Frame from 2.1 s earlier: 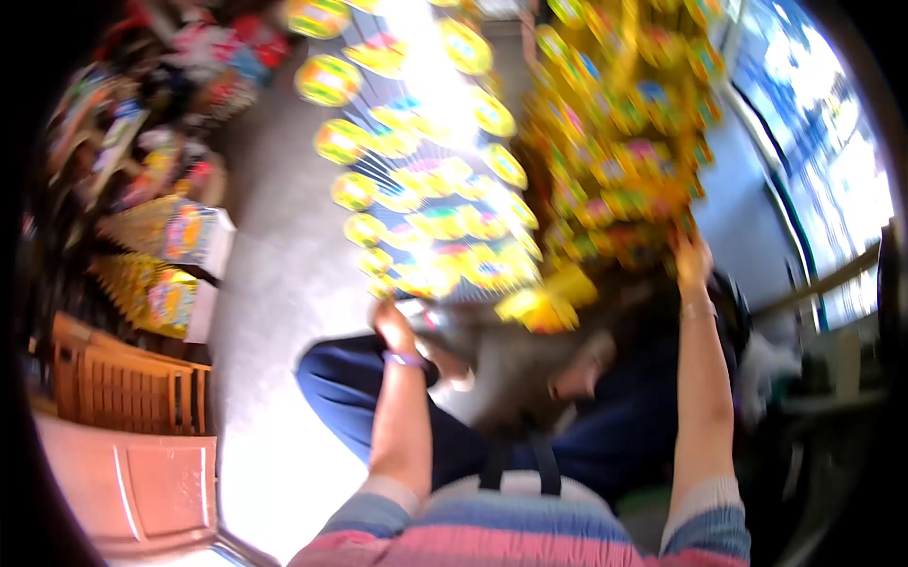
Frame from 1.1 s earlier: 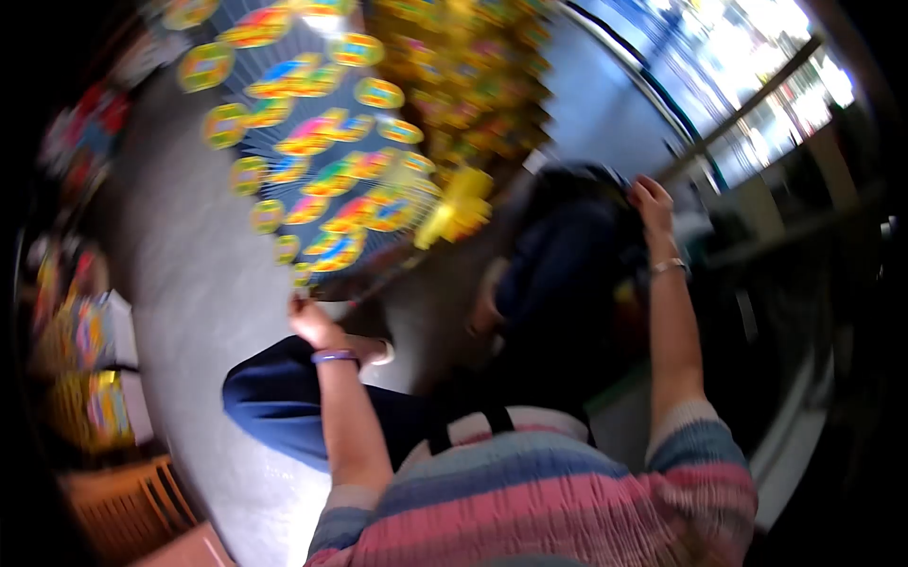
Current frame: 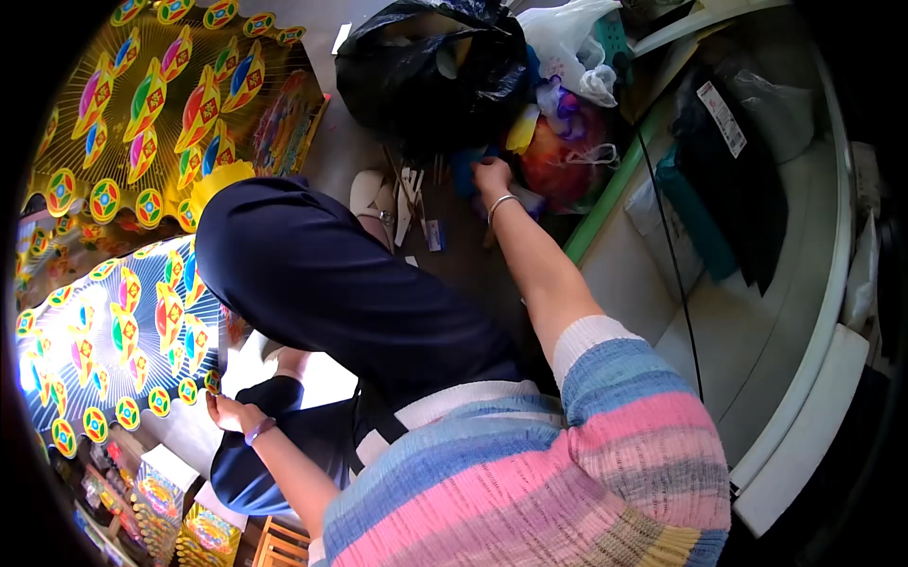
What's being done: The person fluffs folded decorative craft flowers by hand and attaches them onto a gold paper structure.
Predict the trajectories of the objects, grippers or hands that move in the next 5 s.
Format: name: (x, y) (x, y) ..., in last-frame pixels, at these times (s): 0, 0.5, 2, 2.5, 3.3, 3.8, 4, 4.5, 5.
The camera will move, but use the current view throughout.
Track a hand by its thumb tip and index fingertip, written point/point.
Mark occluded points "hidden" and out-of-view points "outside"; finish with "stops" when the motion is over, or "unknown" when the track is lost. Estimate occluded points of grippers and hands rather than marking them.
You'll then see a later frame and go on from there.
blue paper flower: (470, 170) (484, 165) (243, 351) (192, 390) (186, 396) (173, 397) (179, 416) (185, 414) (184, 422)
left hand: (216, 394)/(206, 389) (214, 397)/(203, 388) (282, 376)/(282, 364) (245, 389)/(241, 373) (236, 377)/(233, 374) (224, 375)/(224, 377) (204, 391)/(203, 393) (212, 388)/(204, 385) (212, 405)/(200, 393)
right hand: (473, 162)/(483, 160) (507, 154)/(511, 151) (328, 398)/(316, 401) (232, 363)/(194, 333) (187, 376)/(166, 374) (184, 391)/(174, 402) (226, 431)/(217, 439) (186, 412)/(166, 410) (196, 415)/(186, 426)

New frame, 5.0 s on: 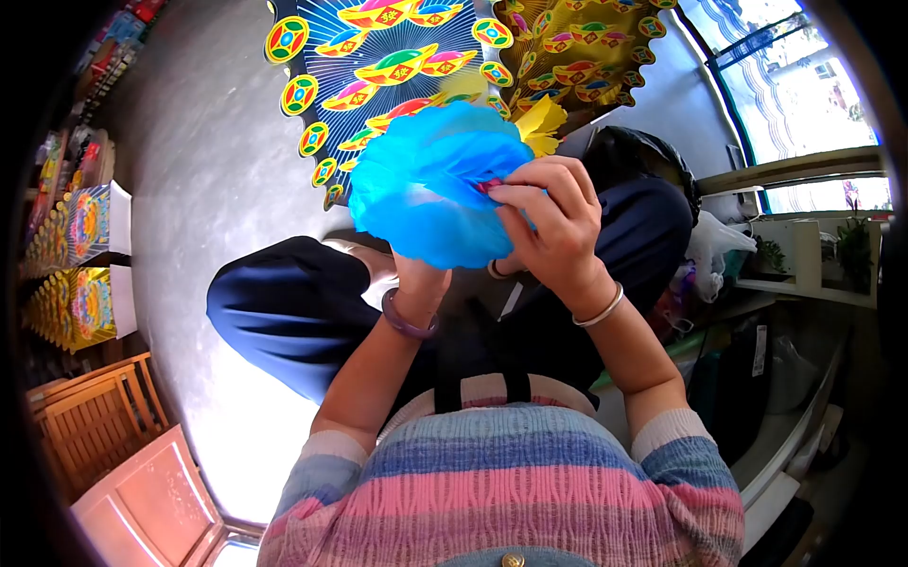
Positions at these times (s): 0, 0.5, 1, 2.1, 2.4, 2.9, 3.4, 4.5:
blue paper flower: (437, 184) (437, 208) (457, 207) (479, 205) (491, 206) (393, 159) (443, 201) (483, 228)
left hand: (432, 209)/(426, 189) (435, 213)/(444, 196) (458, 214)/(452, 196) (457, 226)/(462, 213) (448, 217)/(455, 211) (401, 160)/(406, 117) (427, 184)/(452, 147) (490, 225)/(496, 170)
right hand: (504, 200)/(503, 193) (490, 216)/(501, 190) (495, 206)/(518, 195) (515, 224)/(520, 200) (513, 196)/(505, 197) (537, 131)/(490, 145) (546, 178)/(512, 165) (561, 213)/(551, 178)

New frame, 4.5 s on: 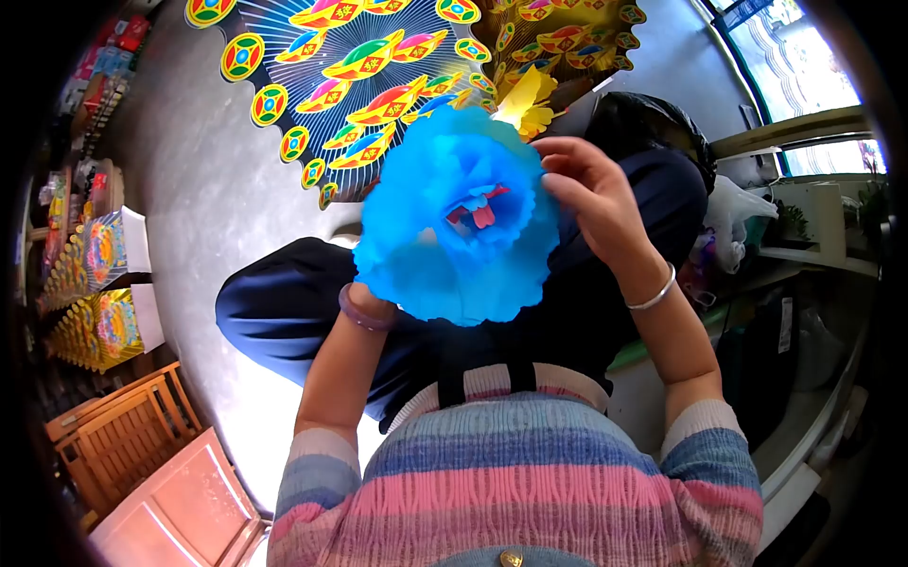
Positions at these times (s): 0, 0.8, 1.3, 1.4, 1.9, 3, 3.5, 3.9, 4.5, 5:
blue paper flower: (457, 217) (477, 193) (495, 186) (498, 186) (421, 179) hidden (432, 222) (506, 258) (501, 236) (540, 203)
gold paper structure: (556, 40) (556, 40) (556, 40) (556, 40) (556, 40) outside (474, 41) (474, 41) (474, 41) (480, 102)
left hand: (459, 214)/(466, 153) (479, 208)/(467, 158) (468, 215)/(452, 170) (468, 215)/(452, 171) (437, 197)/(420, 157) unknown
right hand: (542, 191)/(529, 154) (525, 238)/(537, 221) (570, 235)/(587, 220) (577, 235)/(599, 221) (594, 129)/(599, 114) (338, 50)/(355, 58) (450, 195)/(430, 167) (506, 222)/(495, 215) (552, 179)/(551, 173) (577, 150)/(581, 145)

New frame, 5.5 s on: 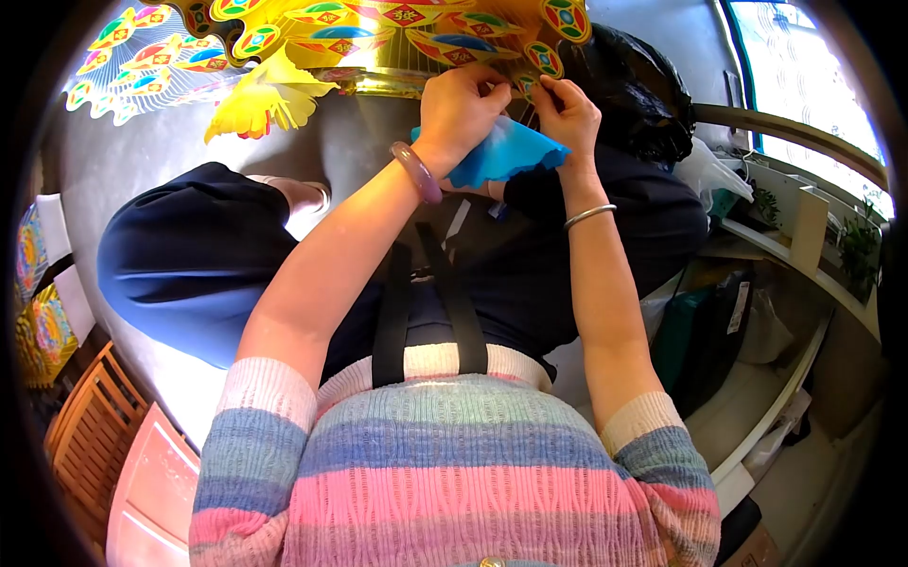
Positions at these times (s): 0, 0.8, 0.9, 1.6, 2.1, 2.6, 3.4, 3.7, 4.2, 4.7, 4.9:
blue paper flower: (499, 150) (505, 152) (505, 153) (504, 153) (473, 121) (438, 113) (443, 112) stops
gold paper structure: (397, 28) (402, 43) (402, 43) (389, 33) outside outside outside outside outside outside outside
left hand: (507, 87)/(499, 86) (503, 86)/(502, 84) (503, 84)/(501, 82) (516, 86)/(511, 78) (520, 130)/(525, 109) (517, 127)/(505, 120) stops
right hand: (536, 88)/(542, 82) (532, 89)/(540, 84) (533, 89)/(539, 83) (535, 97)/(531, 79) (539, 95)/(535, 87) (526, 121)/(521, 111) (519, 113)/(517, 107) stops

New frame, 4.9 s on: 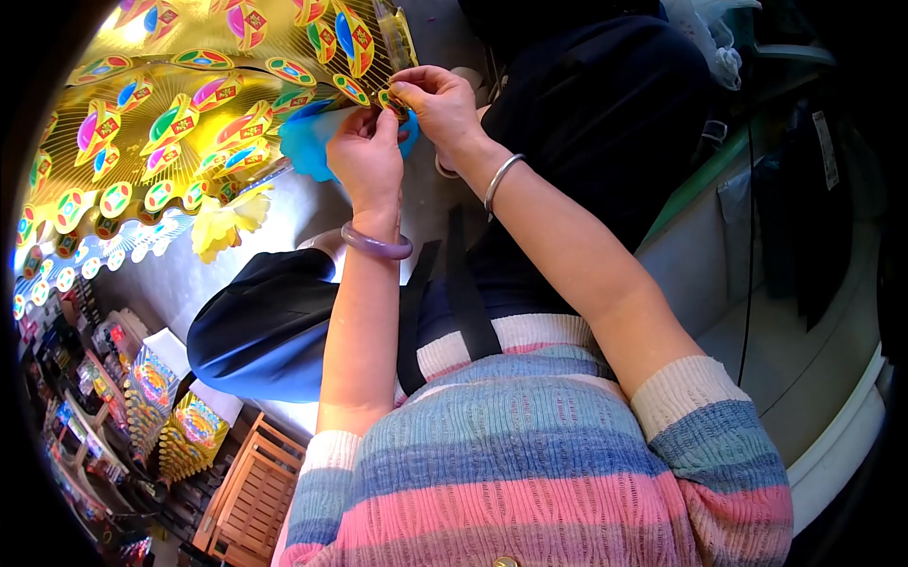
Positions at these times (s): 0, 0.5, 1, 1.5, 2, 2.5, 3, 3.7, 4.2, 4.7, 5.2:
blue paper flower: (316, 143) (316, 146) (314, 146) (315, 152) (314, 150) (331, 140) (350, 105) (360, 113) (356, 117) (355, 116) (364, 123)
gold paper structure: (191, 106) (192, 106) (193, 106) (194, 106) (189, 113) (213, 163) (229, 176) (174, 134) stops
left hand: (387, 108)/(389, 104) (390, 107)/(388, 99) (384, 109)/(382, 102) (387, 109)/(383, 103) (384, 110)/(387, 107) (386, 117)/(388, 110) (383, 121)/(393, 124) (395, 130)/(401, 131) (406, 125)/(408, 129) (295, 152)/(257, 134) (328, 129)/(330, 113)
right hand: (395, 85)/(392, 81) (392, 89)/(391, 84) (391, 91)/(390, 87) (391, 94)/(388, 90) (397, 102)/(395, 96) (389, 112)/(389, 101) (389, 113)/(389, 106) (409, 129)/(423, 131) (402, 117)/(402, 120) stops

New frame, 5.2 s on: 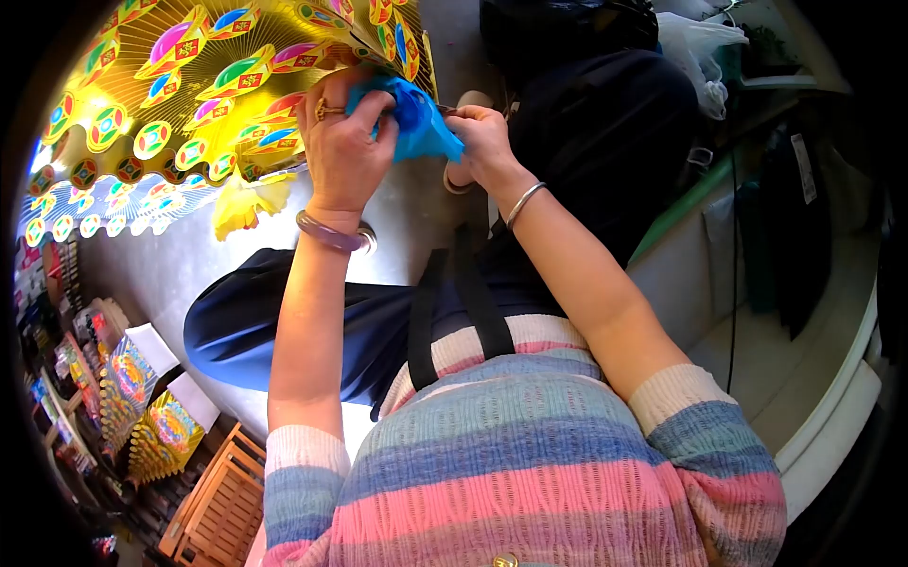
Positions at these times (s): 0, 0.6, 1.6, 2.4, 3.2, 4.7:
blue paper flower: (409, 119) (424, 137) stops
left hand: (386, 114)/(393, 99) (401, 136)/(404, 128) (416, 110)/(417, 99) (417, 99)/(415, 96) (419, 92)/(411, 91) (398, 100)/(394, 94)
right hand: (439, 119)/(438, 121) (439, 115)/(438, 113) (445, 117)/(443, 113) (423, 98)/(429, 93) (428, 119)/(432, 104) (429, 105)/(426, 104)

